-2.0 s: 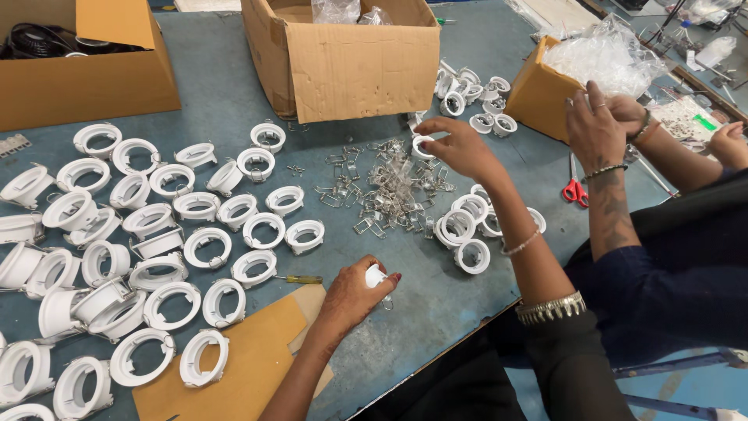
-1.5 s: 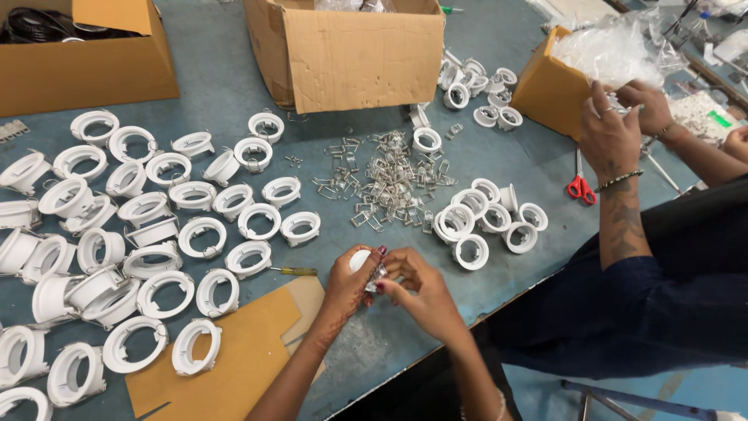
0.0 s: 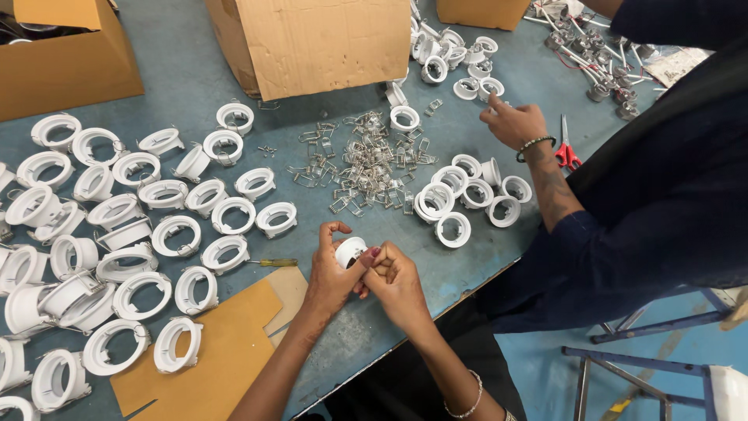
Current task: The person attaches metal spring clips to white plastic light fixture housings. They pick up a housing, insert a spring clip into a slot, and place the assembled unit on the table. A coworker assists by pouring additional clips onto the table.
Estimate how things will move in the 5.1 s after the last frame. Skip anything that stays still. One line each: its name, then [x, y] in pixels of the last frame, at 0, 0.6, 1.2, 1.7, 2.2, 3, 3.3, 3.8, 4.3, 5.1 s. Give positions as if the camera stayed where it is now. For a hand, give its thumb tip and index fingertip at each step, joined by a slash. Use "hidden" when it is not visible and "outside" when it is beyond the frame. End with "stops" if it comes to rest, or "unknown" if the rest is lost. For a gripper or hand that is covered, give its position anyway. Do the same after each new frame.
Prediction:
white plastic ring housing: [351, 251] [352, 260] [353, 257] [358, 264] [359, 264] [356, 258] [354, 264] [366, 275] [362, 291] [357, 264]
metal spring clip: [369, 265] [371, 281] [375, 276] [373, 279] [374, 293] [371, 273] [369, 264] [372, 250] [368, 267] [376, 264]
left hand: [374, 252]/[347, 232] [370, 257]/[356, 244] [370, 254]/[362, 245] [346, 238]/[368, 256] [385, 267]/[370, 261] [372, 250]/[354, 235] [364, 246]/[346, 236] [361, 242]/[368, 242] [368, 260]/[380, 283] [364, 253]/[368, 249]
right hand: [364, 269]/[368, 267] [369, 277]/[358, 273] [376, 276]/[364, 274] [375, 276]/[362, 276] [374, 282]/[370, 279] [373, 257]/[368, 261] [370, 255]/[368, 259] [375, 250]/[376, 253] [375, 262]/[365, 258] [377, 269]/[374, 268]

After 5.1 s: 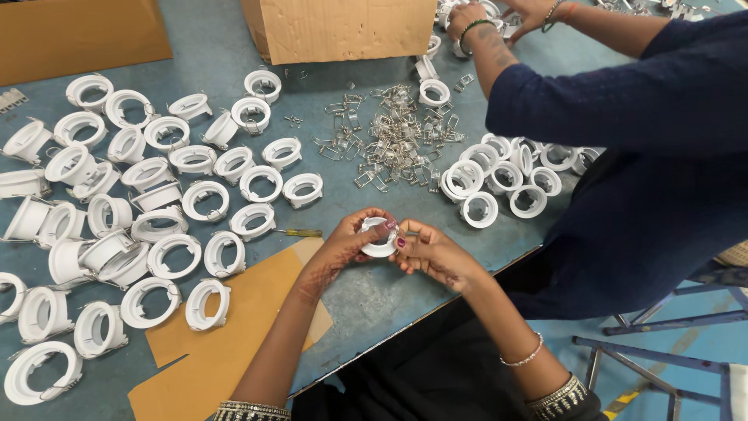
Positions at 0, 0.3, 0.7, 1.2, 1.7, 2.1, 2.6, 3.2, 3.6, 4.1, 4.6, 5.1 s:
white plastic ring housing: [379, 236] [381, 239] [381, 245] [389, 250] [394, 246] [391, 244] [388, 243] [358, 219] [353, 222] [363, 240] [367, 248] [376, 258]
metal spring clip: [397, 237] [398, 233] [397, 235] [404, 242] [407, 240] [407, 240] [403, 236] [364, 203] [364, 213] [377, 236] [382, 248] [385, 268]
left hand: [387, 225]/[390, 222] [390, 227]/[396, 228] [394, 231]/[398, 234] [397, 234]/[403, 240] [400, 246]/[399, 233] [401, 243]/[391, 233] [396, 241]/[389, 230] [355, 197]/[352, 197] [350, 195]/[352, 194] [367, 208]/[369, 208] [376, 217]/[376, 217] [390, 227]/[387, 233]
right hand: [399, 242]/[396, 241] [404, 236]/[405, 243] [402, 239]/[402, 246] [408, 246]/[411, 249] [416, 241]/[414, 233] [417, 236]/[416, 233] [410, 237]/[406, 232] [381, 185]/[373, 167] [377, 189]/[374, 180] [384, 208]/[391, 206] [396, 220]/[390, 215] [394, 231]/[386, 229]

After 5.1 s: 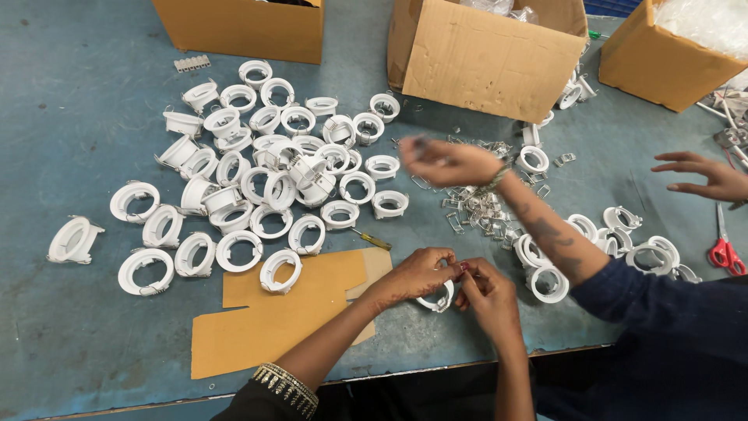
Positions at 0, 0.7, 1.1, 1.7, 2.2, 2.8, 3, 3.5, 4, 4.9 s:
white plastic ring housing: [436, 292] [437, 294] [437, 277] [445, 248] [435, 260] [444, 262] [440, 257] [440, 264] [446, 270] [448, 270]
metal spring clip: [458, 268] [462, 271] [468, 258] [482, 260] [455, 277] [448, 290] [449, 291] [445, 298] [448, 304] [447, 298]
left hand: [460, 269]/[453, 273] [456, 260]/[457, 271] [444, 244]/[448, 254] [438, 229]/[457, 225] [435, 230]/[449, 248] [446, 243]/[456, 262] [466, 262]/[457, 260] [463, 281]/[453, 271] [470, 290]/[453, 273] [472, 279]/[459, 272]
right hand: [463, 273]/[456, 269] [467, 276]/[462, 268] [469, 273]/[467, 259] [476, 269]/[469, 261] [462, 288]/[450, 285] [460, 284]/[445, 287] [460, 284]/[446, 285] [458, 291]/[444, 292] [452, 298]/[449, 296] [452, 290]/[452, 289]

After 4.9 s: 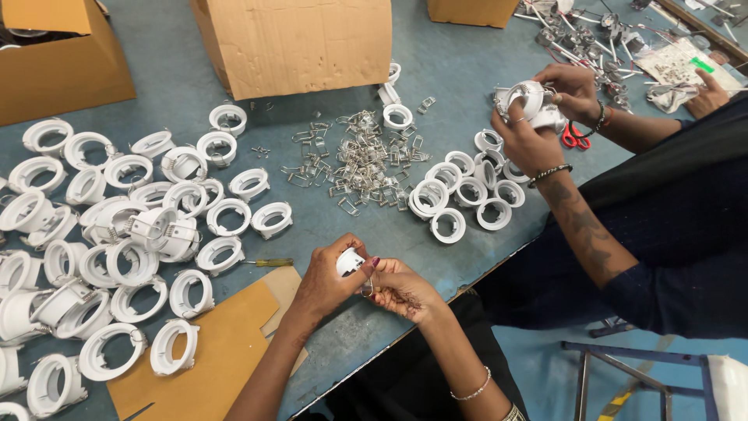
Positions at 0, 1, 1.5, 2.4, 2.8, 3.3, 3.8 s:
white plastic ring housing: [351, 263] [353, 260] [349, 258] [362, 277] [362, 284] stops
metal spring clip: [367, 285] [370, 279] [368, 276] [372, 250] [374, 255] hidden hidden
left hand: [375, 261]/[362, 259] [379, 256]/[364, 254] [372, 251]/[356, 248] [368, 243]/[372, 233] [373, 250]/[381, 246] [367, 253]/[383, 257] [374, 255]/[382, 244]
right hand: [369, 275]/[368, 275] [371, 272]/[364, 270] [368, 267]/[364, 268] [378, 253]/[371, 243] [380, 257]/[369, 249] [381, 261]/[365, 248] [379, 274]/[373, 271]

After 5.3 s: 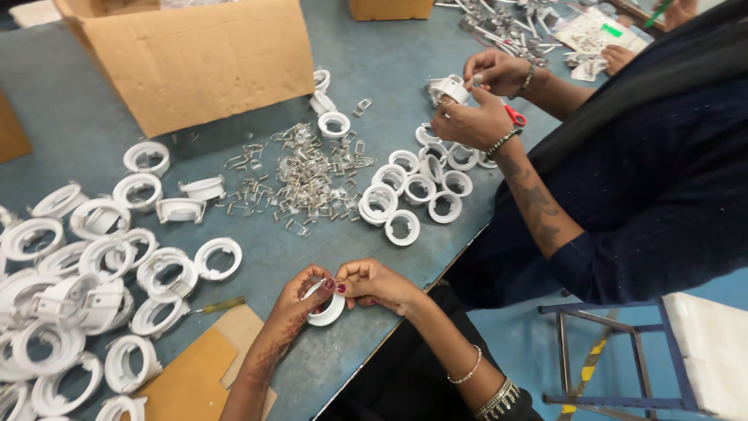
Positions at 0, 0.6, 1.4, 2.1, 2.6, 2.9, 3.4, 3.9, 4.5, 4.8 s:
white plastic ring housing: [325, 303] [314, 294] [311, 296] [316, 297] [316, 297] [319, 296] [318, 293] [322, 297] [325, 303] [319, 297]
left hand: [331, 283]/[331, 280] [326, 276]/[330, 275] [321, 275]/[324, 280] [321, 277]/[325, 280] [323, 279]/[328, 281] [322, 277]/[329, 279] [322, 286]/[326, 277] [324, 298]/[328, 283] [331, 299]/[328, 278] [322, 293]/[311, 261]
right hand: [339, 288]/[342, 291] [335, 283]/[337, 290] [327, 282]/[332, 291] [332, 281]/[340, 286] [330, 280]/[337, 285] [330, 281]/[331, 285] [339, 279]/[332, 282] [340, 288]/[336, 284] [340, 289]/[338, 288] [337, 297]/[325, 282]

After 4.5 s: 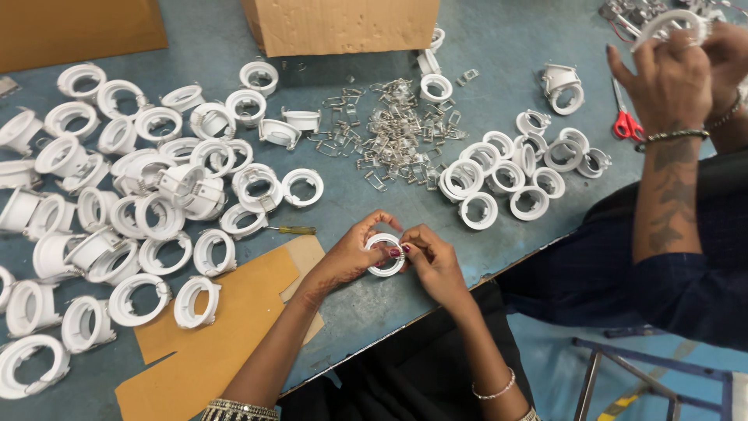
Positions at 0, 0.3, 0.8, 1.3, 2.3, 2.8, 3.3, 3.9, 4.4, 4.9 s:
white plastic ring housing: [385, 255] [381, 248] [386, 246] [264, 258] [258, 249] stops
left hand: [395, 252]/[396, 232] [390, 242]/[385, 211] [387, 239]/[385, 207] [397, 236]/[408, 236] [348, 204]/[342, 196] [393, 231]/[397, 222] [395, 228]/[397, 228] [403, 235]/[393, 233] [465, 197]/[458, 163] [473, 184]/[461, 157]
right hand: [406, 246]/[403, 244] [402, 252]/[395, 235] [406, 250]/[402, 236] [274, 289]/[257, 285] [379, 190]/[382, 183] [405, 234]/[396, 231] [405, 229]/[404, 231] [407, 250]/[397, 238] [407, 236]/[405, 238] [407, 233]/[401, 223]

